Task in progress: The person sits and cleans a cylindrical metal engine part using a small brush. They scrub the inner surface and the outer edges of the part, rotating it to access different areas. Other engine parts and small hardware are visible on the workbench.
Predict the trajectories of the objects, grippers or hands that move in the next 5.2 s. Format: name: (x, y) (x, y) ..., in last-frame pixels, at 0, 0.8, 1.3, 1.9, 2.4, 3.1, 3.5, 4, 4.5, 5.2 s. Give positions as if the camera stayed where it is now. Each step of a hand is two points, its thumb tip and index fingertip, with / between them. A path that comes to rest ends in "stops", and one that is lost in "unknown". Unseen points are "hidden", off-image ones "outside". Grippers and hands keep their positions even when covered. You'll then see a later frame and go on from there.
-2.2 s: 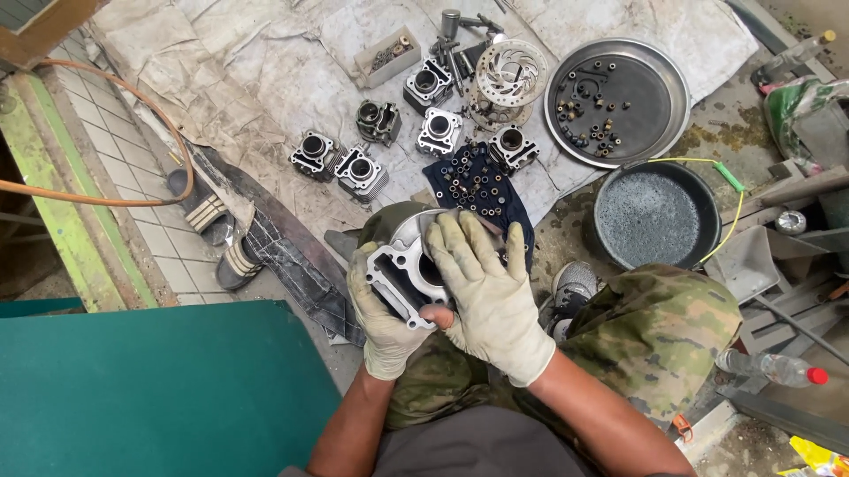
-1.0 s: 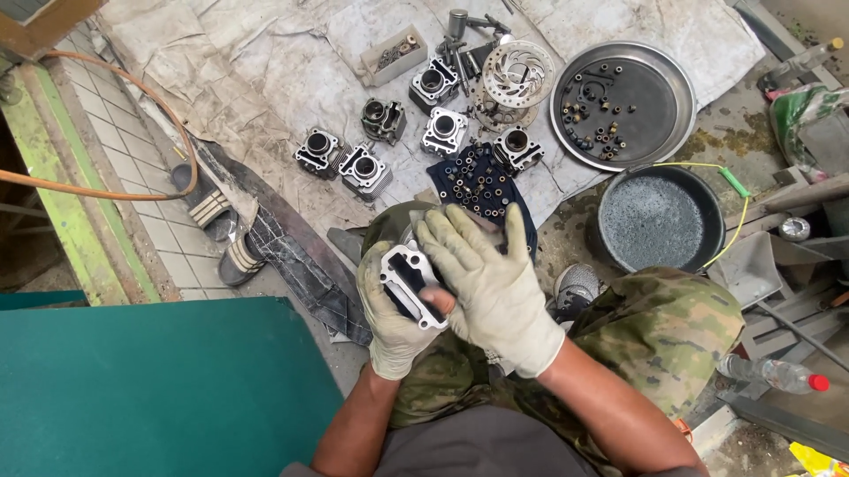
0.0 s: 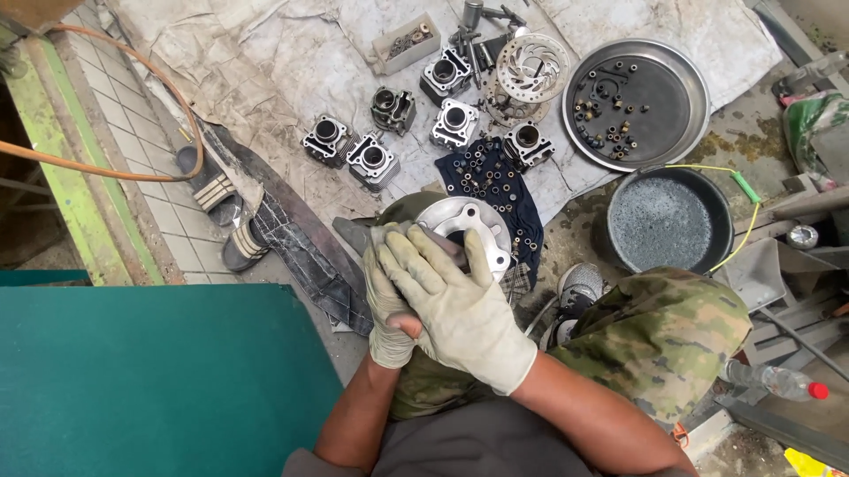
silver engine cylinder block: (451, 254) (441, 252) (433, 257) (422, 260) (426, 255) (431, 259) (427, 250) stops
small gray sandpaper piece: (414, 238) (425, 246) (474, 211) hidden hidden (499, 246) (469, 266) (484, 234) (485, 233) (472, 206)
left hand: (417, 270)/(384, 241) (451, 278)/(377, 237) (462, 280)/(370, 233) (357, 253)/(376, 244) (352, 245)/(376, 234) (355, 244)/(372, 234) (362, 246)/(371, 233) (382, 250)/(369, 230) (404, 267)/(365, 231) (446, 290)/(368, 230)
right hand: (388, 322)/(385, 253) (403, 339)/(402, 261) (457, 303)/(468, 220) (475, 310)/(473, 265) (473, 278)/(482, 260) (501, 261)/(489, 248) (462, 313)/(462, 267) (468, 275)/(482, 222) (466, 290)/(483, 225) (454, 265)/(468, 200)

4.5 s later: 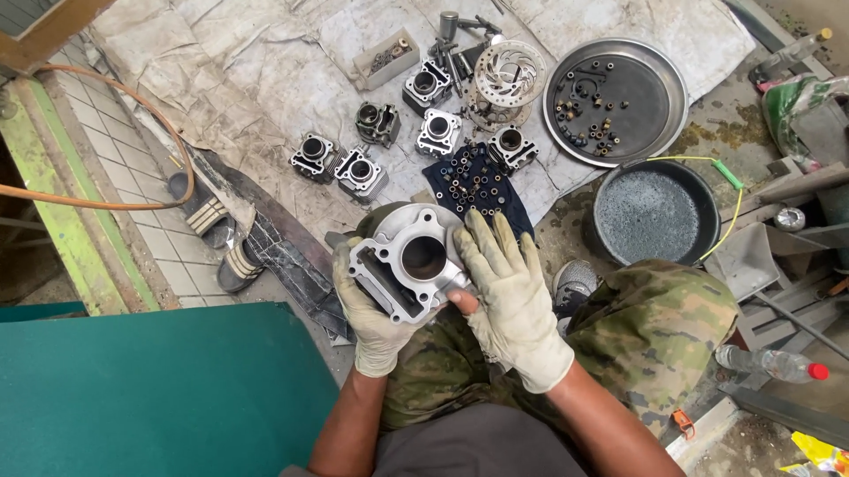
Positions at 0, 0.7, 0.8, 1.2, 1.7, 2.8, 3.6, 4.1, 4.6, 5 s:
silver engine cylinder block: (410, 262) (410, 261) (415, 268) (411, 267) (411, 265) (416, 265) (410, 266) (426, 270) stops
small gray sandpaper piece: (459, 241) (445, 215) (454, 233) (453, 233) (452, 232) (460, 229) (433, 208) (466, 216) (454, 232) (445, 245)
left hand: (383, 280)/(345, 247) (426, 300)/(348, 247) (429, 303)/(347, 249) (442, 301)/(347, 249) (443, 303)/(338, 249) (444, 299)/(352, 246) (442, 308)/(360, 240) (451, 307)/(368, 233) (450, 286)/(375, 239) (449, 283)/(377, 240)
right hand: (444, 298)/(458, 233) (431, 275)/(441, 210) (443, 288)/(452, 226) (443, 281)/(447, 229) (441, 281)/(447, 226) (444, 287)/(452, 228) (444, 275)/(439, 215) (468, 242)/(461, 214) (430, 253)/(433, 229) (426, 260)/(421, 240)

